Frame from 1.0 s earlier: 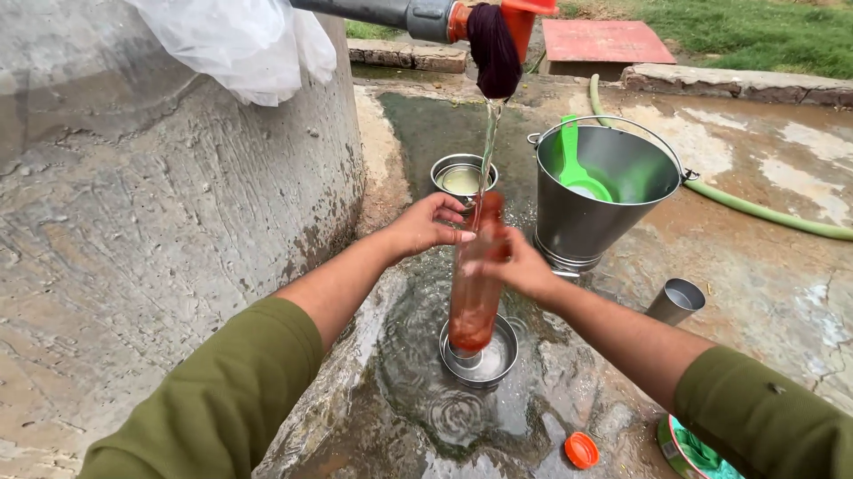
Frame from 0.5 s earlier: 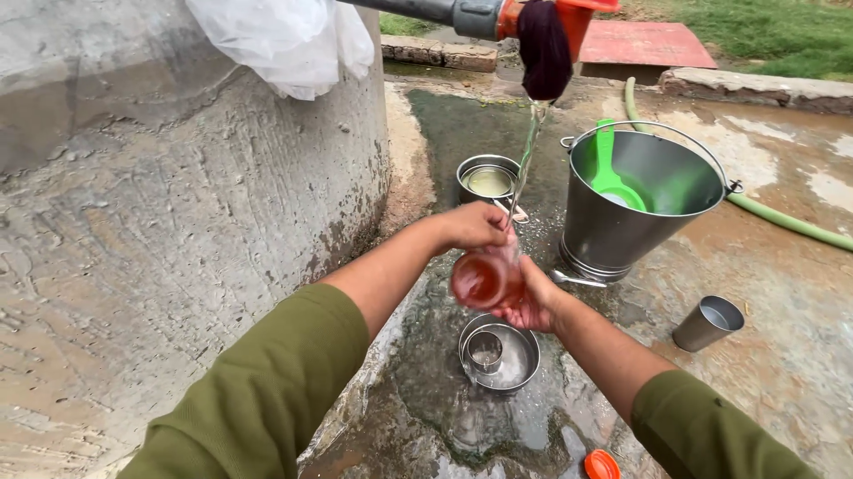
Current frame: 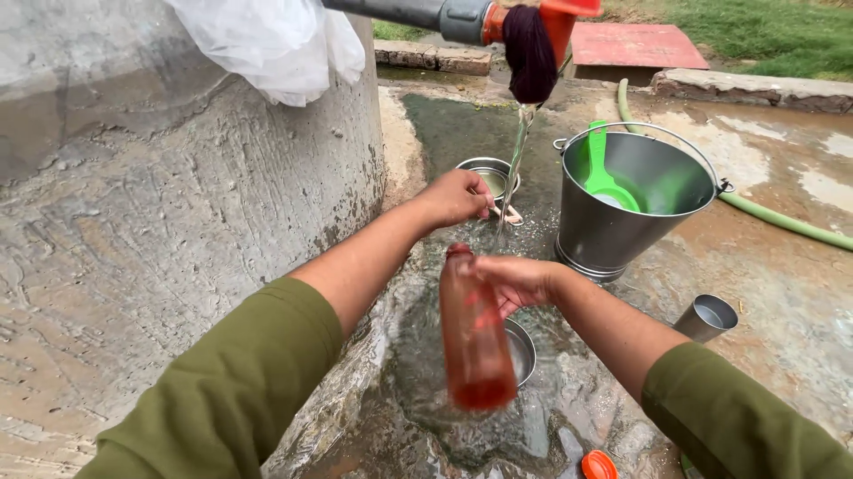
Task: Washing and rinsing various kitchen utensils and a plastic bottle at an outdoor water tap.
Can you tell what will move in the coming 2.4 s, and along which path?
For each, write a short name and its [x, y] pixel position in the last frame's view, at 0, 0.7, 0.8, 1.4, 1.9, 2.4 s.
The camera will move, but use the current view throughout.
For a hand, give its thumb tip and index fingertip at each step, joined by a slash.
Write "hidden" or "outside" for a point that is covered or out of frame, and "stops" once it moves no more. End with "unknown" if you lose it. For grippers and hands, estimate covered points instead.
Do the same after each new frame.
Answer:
translucent orange plastic bottle: [475, 329] [505, 263] [507, 263] [501, 252] [495, 259] [505, 238]
orange plastic tap handle: [570, 5] [552, 49] [549, 53] [560, 43] stops
left hand: [492, 201]/[490, 206] [576, 42]/[555, 32] [580, 59]/[563, 56] [542, 133]/[526, 98] [540, 251]/[538, 229] [533, 183]/[533, 212]
right hand: [469, 259]/[454, 278] [509, 272]/[505, 208] [510, 273]/[507, 209] [498, 265]/[506, 204] [537, 212]/[503, 217] [501, 223]/[468, 252]

